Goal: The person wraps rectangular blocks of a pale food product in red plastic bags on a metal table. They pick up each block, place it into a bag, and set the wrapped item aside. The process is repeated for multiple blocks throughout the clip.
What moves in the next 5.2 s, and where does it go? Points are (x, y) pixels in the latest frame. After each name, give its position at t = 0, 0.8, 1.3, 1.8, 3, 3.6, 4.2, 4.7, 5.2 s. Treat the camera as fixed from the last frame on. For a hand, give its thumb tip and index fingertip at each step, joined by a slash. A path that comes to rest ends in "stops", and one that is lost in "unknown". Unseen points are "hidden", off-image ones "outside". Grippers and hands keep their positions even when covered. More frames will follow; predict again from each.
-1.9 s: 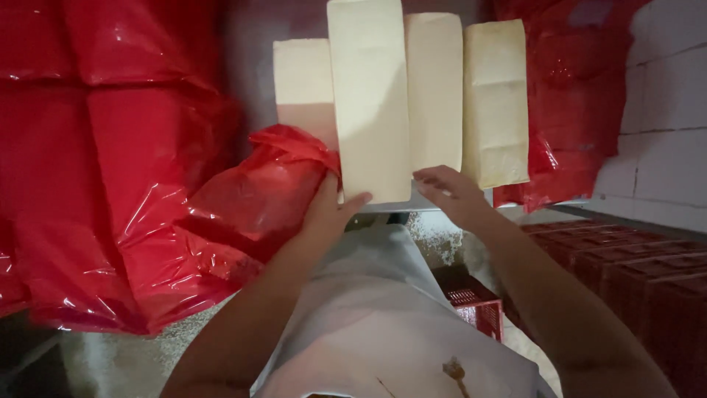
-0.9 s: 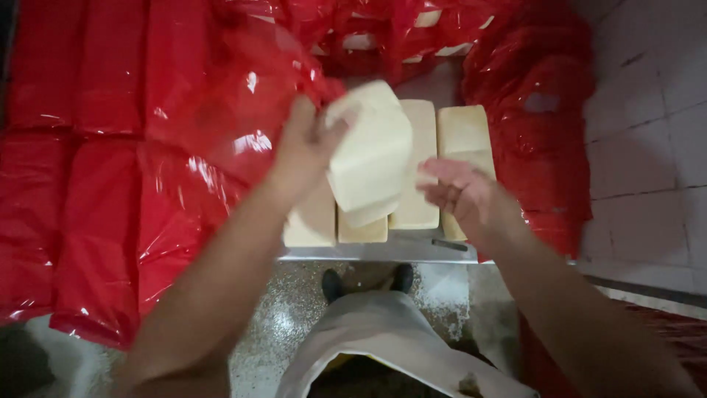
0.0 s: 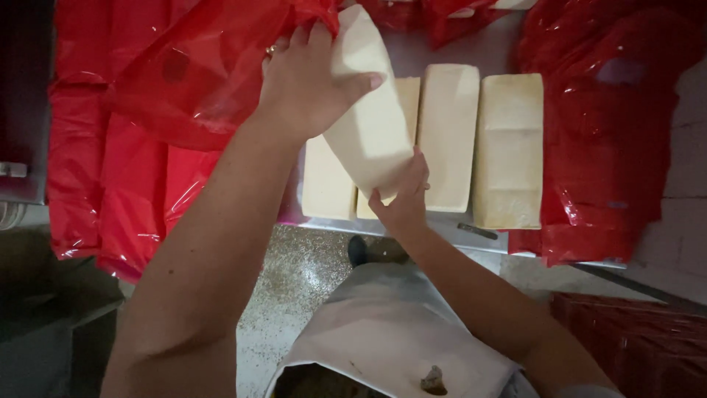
pale cheese block: (367, 105) (370, 113) (369, 117) (322, 177) (342, 174) (431, 213) (453, 206) (417, 244) (392, 225)
red plastic bag: (210, 77) (221, 76) (226, 72) (183, 135) (218, 137) (220, 160) (250, 147) (342, 138) (389, 143)
left hand: (378, 78)/(327, 39) (377, 92)/(326, 47) (368, 106)/(313, 58) (283, 217)/(250, 159) (316, 222)/(282, 162) (338, 139)/(328, 119) (353, 169)/(347, 165) (418, 255)/(437, 186) (379, 232)/(364, 183)
right hand: (376, 191)/(418, 151) (415, 187)/(415, 155) (430, 190)/(423, 183) (485, 308)/(492, 307) (409, 191)/(411, 188) (492, 208)/(494, 153) (537, 201)/(534, 161) (460, 172)/(448, 97) (460, 153)/(465, 125)

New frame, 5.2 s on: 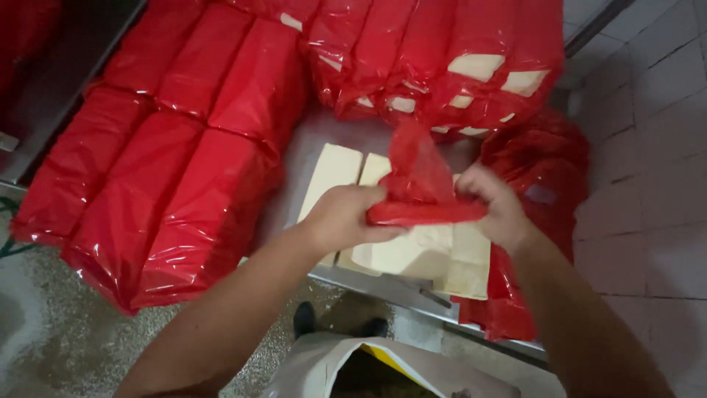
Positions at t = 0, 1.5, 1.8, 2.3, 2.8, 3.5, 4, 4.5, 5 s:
pale cheese block: (411, 243) (404, 236) (396, 224) (392, 122) outside (452, 32) stops
red plastic bag: (420, 182) (415, 214) (402, 208) (393, 109) outside (451, 29) stops
red plastic bag with label: (538, 221) (538, 221) (538, 221) (538, 221) (538, 221) (538, 221) (539, 253) (496, 270) (519, 278)
left hand: (402, 245)/(392, 209) (389, 265)/(390, 224) (393, 261)/(386, 211) (391, 181)/(380, 152) (404, 41)/(395, 18) (346, 225)/(343, 209) (379, 287)/(380, 270) (468, 280)/(453, 248) (498, 318)/(487, 302)
right hand: (453, 209)/(459, 191) (379, 261)/(401, 222) (376, 244)/(388, 203) (398, 172)/(395, 150) (433, 150)/(435, 152) (505, 279)/(513, 274) (580, 235)/(571, 233) (484, 263)/(497, 279) (496, 310)/(509, 282)

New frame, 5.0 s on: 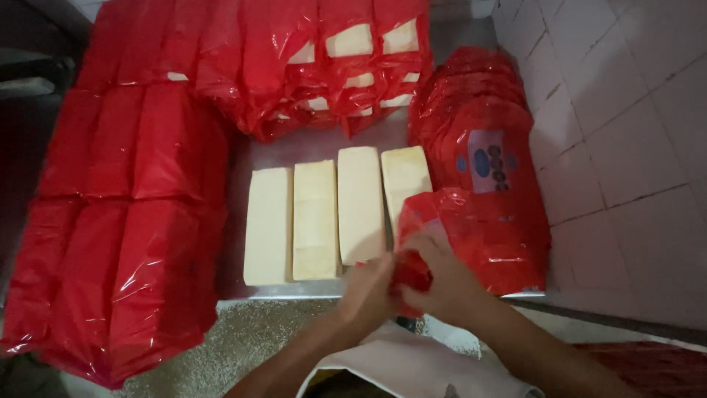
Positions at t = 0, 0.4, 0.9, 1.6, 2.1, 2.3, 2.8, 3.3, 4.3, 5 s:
yellowish cheese block: (407, 182) (407, 182) (409, 209) (407, 211) (386, 163) (373, 167) (367, 163) (371, 164) (369, 173) (367, 241)
red plastic bag with label: (431, 243) (415, 272) (246, 252) (247, 247) (246, 168) (261, 85) (295, 96) (301, 107) (306, 108) (292, 161)
left hand: (408, 294)/(399, 279) (360, 274)/(366, 261) (242, 286)/(255, 269) (246, 262)/(251, 278) (322, 195)/(315, 208) (388, 164)/(371, 128) (376, 141)/(367, 100) (381, 144)/(369, 110) (384, 151)/(372, 122) (393, 197)/(344, 206)
right hand: (405, 286)/(408, 254) (431, 286)/(430, 276) (387, 191)/(407, 154) (379, 176)/(409, 148) (367, 215)/(415, 154) (359, 203)/(404, 129) (352, 206)/(389, 148) (362, 211)/(398, 165) (404, 214)/(406, 196) (496, 376)/(480, 343)

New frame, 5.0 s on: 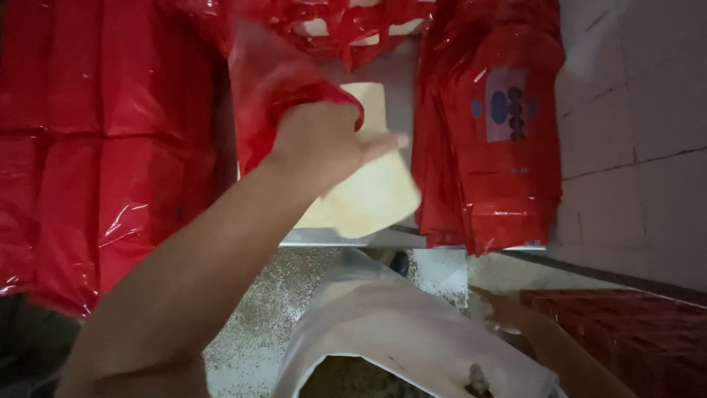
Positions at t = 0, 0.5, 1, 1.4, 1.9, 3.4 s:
yellowish cheese block: (370, 188) (308, 109) (318, 106) (320, 102) (316, 108) (325, 108)
red plastic bag with label: (282, 88) (211, 105) (209, 73) (210, 91) (212, 90) (221, 90)
left hand: (404, 136)/(345, 145) (245, 37)/(249, 48) (316, 68)/(273, 41) (327, 69)/(285, 41) (326, 73)/(282, 41) (341, 83)/(294, 46)
right hand: (485, 319)/(473, 288) (485, 301)/(483, 295) (362, 155)/(372, 103) (344, 139)/(355, 94) (372, 170)/(372, 130) (410, 189)/(406, 191)

